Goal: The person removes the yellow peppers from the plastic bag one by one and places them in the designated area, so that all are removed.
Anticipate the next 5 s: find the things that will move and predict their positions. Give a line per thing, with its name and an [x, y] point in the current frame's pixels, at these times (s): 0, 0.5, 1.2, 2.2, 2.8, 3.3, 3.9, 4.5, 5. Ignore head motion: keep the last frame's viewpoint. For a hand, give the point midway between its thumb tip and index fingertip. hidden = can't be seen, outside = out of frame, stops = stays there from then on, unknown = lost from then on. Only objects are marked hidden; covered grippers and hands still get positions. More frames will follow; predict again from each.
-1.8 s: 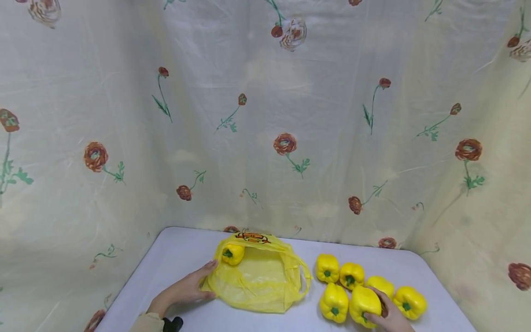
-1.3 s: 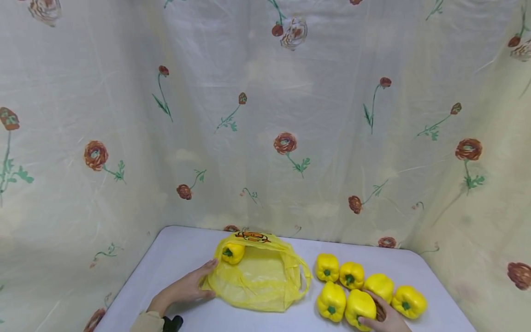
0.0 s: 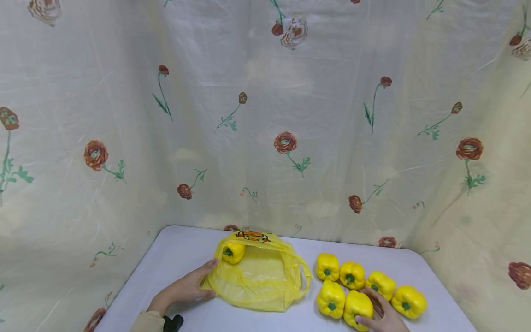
right hand: [358, 290] [363, 285] [358, 279] [338, 262] [311, 253] [290, 253] [274, 246] [262, 244] [252, 245]

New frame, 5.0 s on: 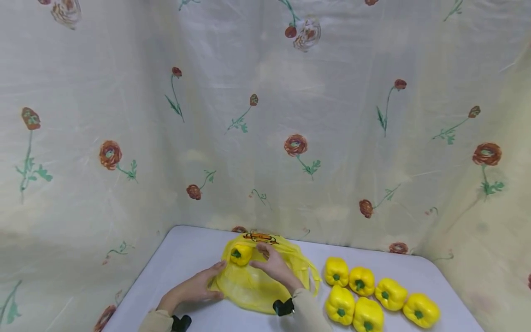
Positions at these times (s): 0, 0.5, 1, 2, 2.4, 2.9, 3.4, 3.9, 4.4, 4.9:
right hand: [260, 247] [257, 244] [253, 242] [248, 238] [249, 240] [250, 242] [252, 252] [248, 251] stops

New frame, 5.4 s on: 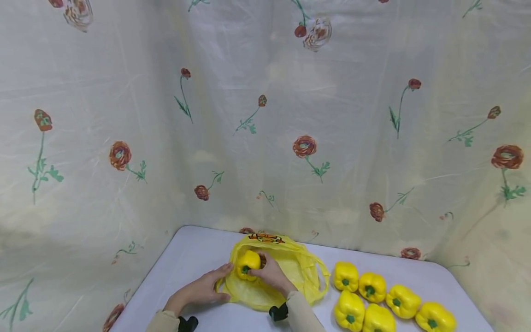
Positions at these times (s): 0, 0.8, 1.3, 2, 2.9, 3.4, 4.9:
yellow bell pepper: [248, 266] [254, 266] [257, 268] [260, 270] [267, 279] [272, 285] [351, 278]
right hand: [258, 256] [263, 257] [266, 258] [269, 260] [274, 268] [279, 275] [356, 267]

